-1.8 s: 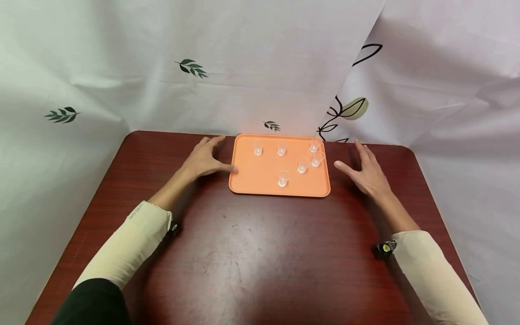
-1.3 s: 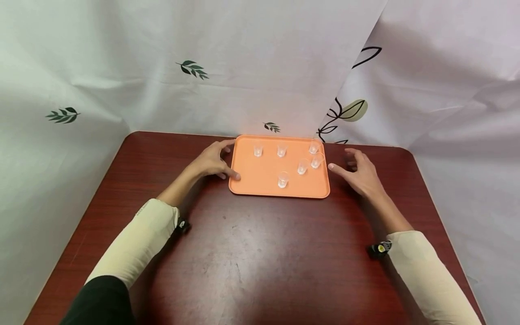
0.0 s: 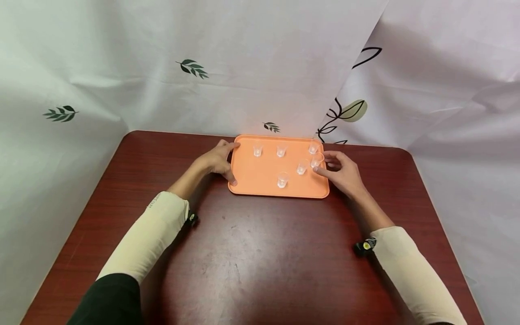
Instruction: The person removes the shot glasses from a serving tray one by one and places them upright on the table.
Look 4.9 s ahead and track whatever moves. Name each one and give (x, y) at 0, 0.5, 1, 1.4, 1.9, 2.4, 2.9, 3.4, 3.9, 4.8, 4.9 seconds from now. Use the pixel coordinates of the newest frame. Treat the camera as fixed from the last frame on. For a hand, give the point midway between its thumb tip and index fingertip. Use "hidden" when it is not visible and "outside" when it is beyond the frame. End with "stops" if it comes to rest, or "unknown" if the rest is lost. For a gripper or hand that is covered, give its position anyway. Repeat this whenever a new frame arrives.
clear shot glass: (316, 162) (316, 161) (317, 160) (327, 155) (336, 150) stops
right hand: (317, 161) (313, 158) (315, 157) (325, 152) (336, 145) (340, 142) (337, 141) (339, 141) (344, 148) (328, 160) (324, 161)

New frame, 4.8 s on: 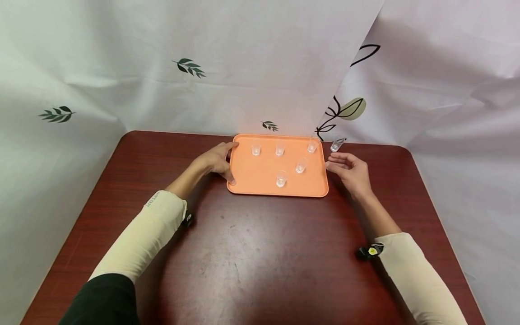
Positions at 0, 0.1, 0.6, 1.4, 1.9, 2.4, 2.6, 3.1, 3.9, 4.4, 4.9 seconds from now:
clear shot glass: (301, 166) (301, 166) (301, 166) (302, 166) (308, 167) (324, 166) (331, 163) (343, 158) (353, 149) stops
right hand: (326, 159) (323, 160) (306, 163) (297, 165) (303, 166) (320, 162) (327, 161) (341, 155) (352, 145) (353, 144) (356, 146)

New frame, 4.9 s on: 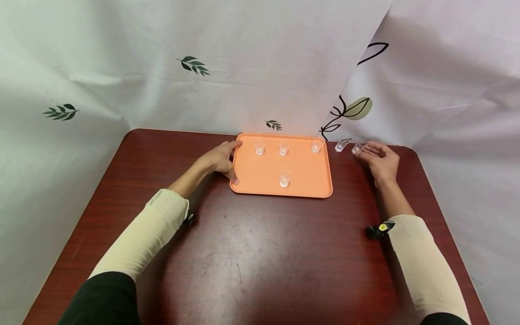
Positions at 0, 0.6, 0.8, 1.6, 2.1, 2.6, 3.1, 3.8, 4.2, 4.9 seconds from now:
clear shot glass: (316, 147) (316, 147) (316, 147) (316, 147) (316, 147) (317, 146) (317, 148) (322, 155) (333, 158) (358, 159)
right hand: (362, 147) (366, 155) (364, 158) (335, 155) (324, 147) (317, 142) (315, 143) (322, 149) (333, 153) (359, 153)

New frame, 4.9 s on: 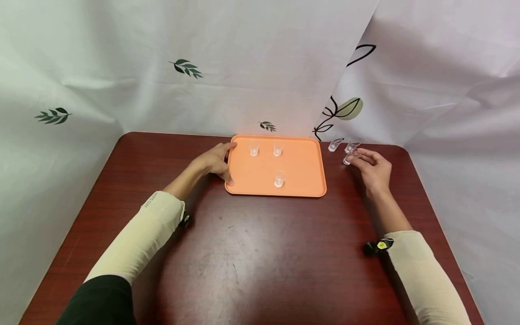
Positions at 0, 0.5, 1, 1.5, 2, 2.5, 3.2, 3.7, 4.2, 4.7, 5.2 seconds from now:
clear shot glass: (350, 158) (361, 153) (364, 152) stops
right hand: (351, 153) (362, 149) (366, 147) (368, 145) (369, 150) (367, 157) (339, 156) (316, 159) (298, 166) (283, 176) (275, 179)

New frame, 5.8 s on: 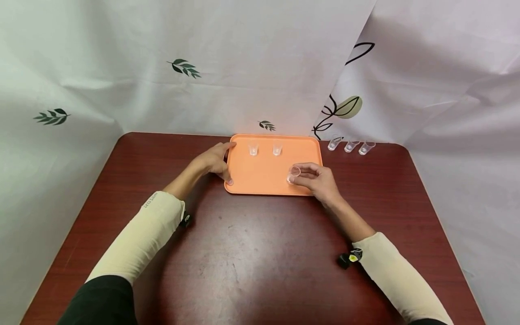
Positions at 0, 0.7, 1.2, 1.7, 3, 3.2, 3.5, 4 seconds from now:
clear shot glass: (293, 175) (322, 166) (341, 162) (357, 160) (370, 159) stops
right hand: (289, 173) (321, 163) (338, 158) (356, 156) (373, 160) (374, 164) (371, 167) (353, 164)

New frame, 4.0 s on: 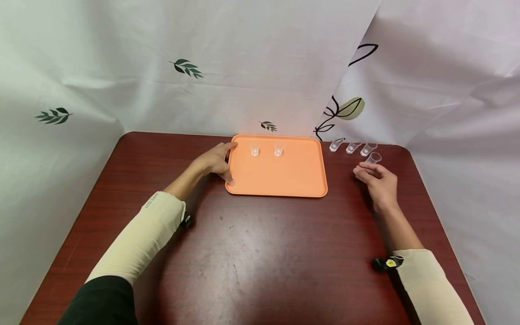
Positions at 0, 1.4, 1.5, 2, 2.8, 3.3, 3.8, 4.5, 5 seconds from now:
clear shot glass: (279, 150) (279, 150) (279, 150) (279, 150) (280, 149) (281, 155) (287, 158) (305, 163) (318, 163)
right hand: (355, 166) (305, 154) (302, 153) (286, 150) (275, 146) (277, 150) (284, 154) (303, 159) (317, 158)

